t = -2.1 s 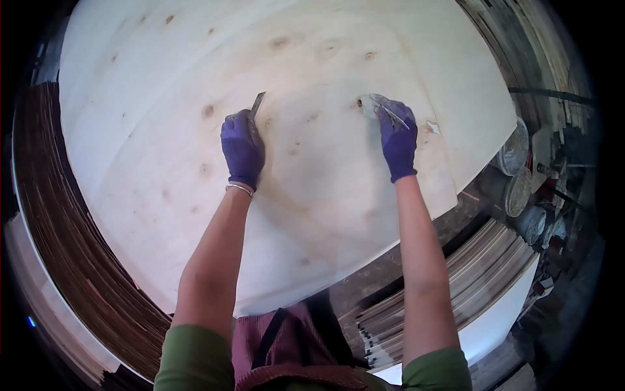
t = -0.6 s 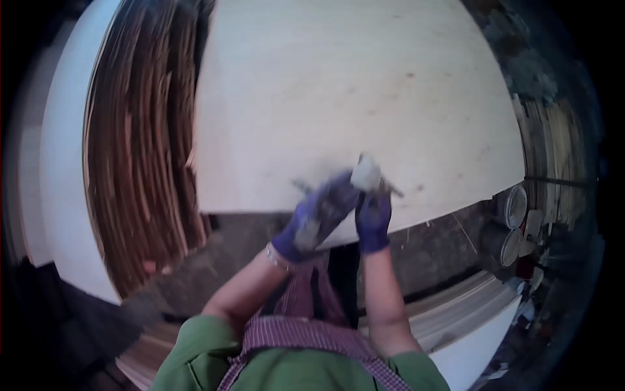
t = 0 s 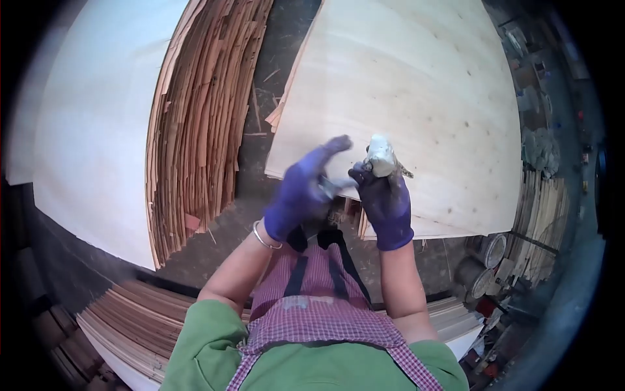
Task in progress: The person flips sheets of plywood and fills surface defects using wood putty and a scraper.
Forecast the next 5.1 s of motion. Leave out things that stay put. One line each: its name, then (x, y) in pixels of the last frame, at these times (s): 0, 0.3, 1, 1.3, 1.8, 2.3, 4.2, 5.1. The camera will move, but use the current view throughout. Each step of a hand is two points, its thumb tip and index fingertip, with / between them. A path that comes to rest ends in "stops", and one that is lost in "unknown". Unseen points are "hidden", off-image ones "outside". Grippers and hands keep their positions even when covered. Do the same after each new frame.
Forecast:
narrow metal blade knife: (330, 187) (330, 207) (313, 210) (327, 207) (337, 191) hidden hidden hidden
scraper with lump of putty: (384, 158) (361, 175) (339, 175) (357, 182) (367, 186) (410, 221) (447, 231) (481, 248)
pale plywood sheet with small knots: (400, 112) (400, 112) (400, 112) (400, 112) (400, 112) (401, 82) (402, 65) (420, 91)
left hand: (348, 178)/(331, 130) (365, 203)/(348, 123) (338, 189)/(334, 142) (352, 201)/(352, 167) (354, 192)/(356, 168) (268, 163)/(266, 164) (223, 241)/(221, 242) (224, 224)/(227, 224)
right hand: (399, 167)/(374, 151) (375, 174)/(344, 170) (343, 184)/(317, 173) (369, 185)/(340, 182) (372, 183)/(342, 182) (418, 225)/(403, 213) (444, 234)/(440, 224) (486, 248)/(476, 254)

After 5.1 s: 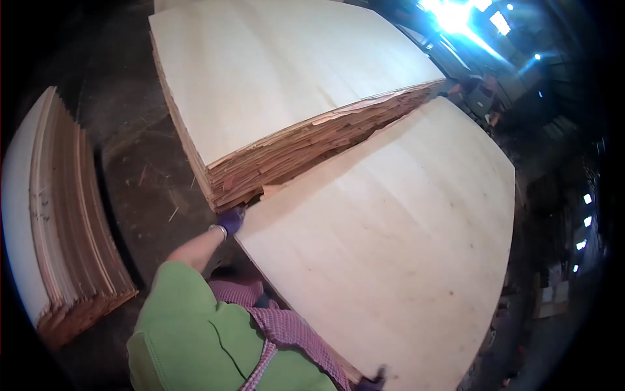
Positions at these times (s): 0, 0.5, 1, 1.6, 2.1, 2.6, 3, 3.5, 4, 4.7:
narrow metal blade knife: hidden hidden hidden hidden hidden (182, 72) (203, 69) (306, 281) (337, 310) (328, 169)
scraper with lump of putty: (381, 373) hidden (433, 198) (254, 170) (234, 145) (224, 144) (268, 172) (307, 337) (344, 352) (374, 259)
pale plywood sheet with small knots: (410, 239) (428, 145) (295, 44) (256, 47) (259, 39) (276, 61) (420, 72) stops
left hand: (245, 212)/(241, 214) (253, 220)/(252, 226) (238, 209)/(247, 214) (190, 184)/(197, 188) (190, 80)/(191, 70) (183, 78)/(186, 71) (213, 83)/(214, 72) (310, 280)/(303, 285) (342, 311)/(336, 315) (333, 169)/(338, 176)

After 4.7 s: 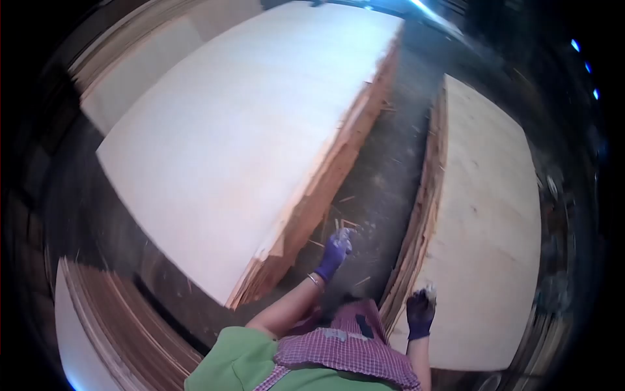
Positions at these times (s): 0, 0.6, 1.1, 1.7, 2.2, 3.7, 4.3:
narrow metal blade knife: (342, 235) (417, 186) (439, 161) (473, 144) (473, 144) (433, 173) (409, 159)
scraper with lump of putty: (430, 292) (470, 212) (480, 177) (481, 162) (467, 169) (471, 199) (415, 179)
left hand: (346, 233)/(355, 235) (415, 186)/(414, 189) (439, 160)/(437, 162) (470, 144)/(471, 144) (471, 145)/(472, 144) (432, 173)/(432, 174) (406, 163)/(402, 152)
right hand: (433, 297)/(428, 289) (471, 215)/(467, 210) (483, 178)/(479, 177) (483, 162)/(483, 164) (467, 169)/(466, 169) (472, 199)/(467, 199) (415, 181)/(412, 184)

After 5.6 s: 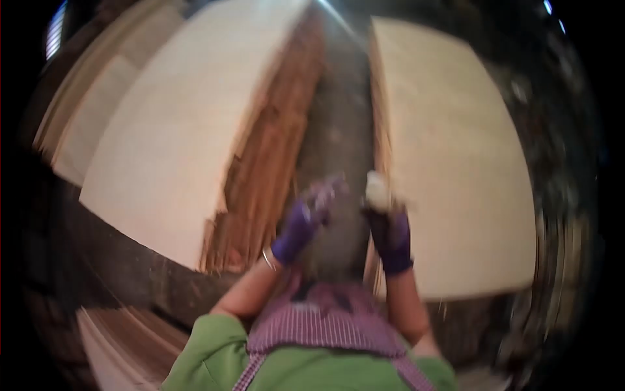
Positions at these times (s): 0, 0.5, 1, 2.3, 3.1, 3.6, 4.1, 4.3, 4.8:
narrow metal blade knife: (314, 203) (408, 272) (363, 278) hidden hidden (303, 222) (304, 224) (304, 224) (308, 229)
scraper with lump of putty: (379, 192) (421, 246) (399, 302) (410, 295) hidden hidden (428, 340) (429, 350) (413, 275)
pale plywood sheet with dark streaks: (454, 156) (454, 156) (454, 156) (454, 156) (404, 143) (390, 140) (405, 144) (408, 144) (413, 156)
left hand: (334, 204)/(337, 183) (419, 260)/(430, 232) (368, 275)/(367, 277) (390, 284)/(386, 287) unknown
right hand: (369, 212)/(369, 198) (423, 249)/(411, 240) (396, 302)/(395, 299) (399, 303)/(401, 300) unknown

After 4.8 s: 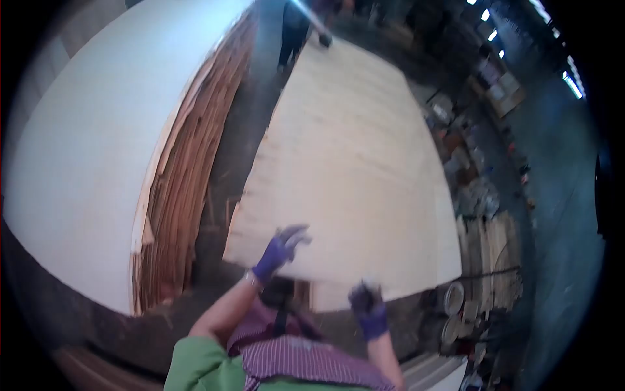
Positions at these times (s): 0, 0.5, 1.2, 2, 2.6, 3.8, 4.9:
narrow metal blade knife: (245, 256) (296, 291) hidden hidden (240, 303) hidden hidden
scraper with lump of putty: (365, 292) (324, 253) (312, 261) (387, 348) (405, 279) (456, 295) (229, 287)
pale plywood sheet with dark streaks: (342, 171) (342, 171) (342, 171) (332, 175) (344, 178) (364, 147) (86, 138)
left hand: (299, 237)/(305, 229) (314, 278)/(320, 240) (232, 246)/(233, 232) (231, 266)/(230, 269) (245, 300)/(241, 300) (226, 293)/(225, 293) (185, 312)/(196, 319)
right hand: (374, 286)/(365, 288) (335, 260)/(319, 246) (317, 268)/(306, 255) (387, 349)/(383, 349) (406, 280)/(403, 279) (445, 302)/(452, 290) (222, 297)/(193, 257)

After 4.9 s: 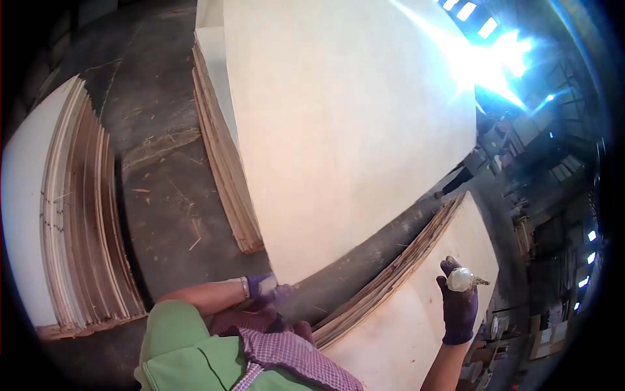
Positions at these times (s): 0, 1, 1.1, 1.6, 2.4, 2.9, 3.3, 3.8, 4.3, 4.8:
narrow metal blade knife: hidden (230, 127) (232, 125) (252, 120) (285, 113) (282, 111) (280, 110) (387, 220) (387, 145) (386, 144)
scraper with lump of putty: (463, 280) (312, 223) (313, 224) (313, 224) (332, 133) (353, 176) (416, 226) (427, 242) (418, 170) (416, 185)
pale plywood sheet with dark streaks: (347, 117) (322, 138) (322, 143) (326, 157) (387, 147) stops
left hand: (291, 274)/(296, 285) (241, 133)/(236, 122) (240, 130)/(237, 121) (248, 129)/(253, 122) (286, 117)/(282, 118) (279, 119)/(279, 119) (277, 117)/(275, 114) (386, 223)/(389, 222) (384, 149)/(382, 147) (382, 149)/(381, 147)
right hand: (456, 282)/(456, 262) (317, 224)/(314, 220) (316, 225)/(315, 220) (314, 231)/(317, 224) (336, 130)/(333, 129) (358, 176)/(355, 172) (417, 226)/(408, 224) (433, 246)/(423, 240) (421, 170)/(417, 169) (419, 183)/(417, 180)

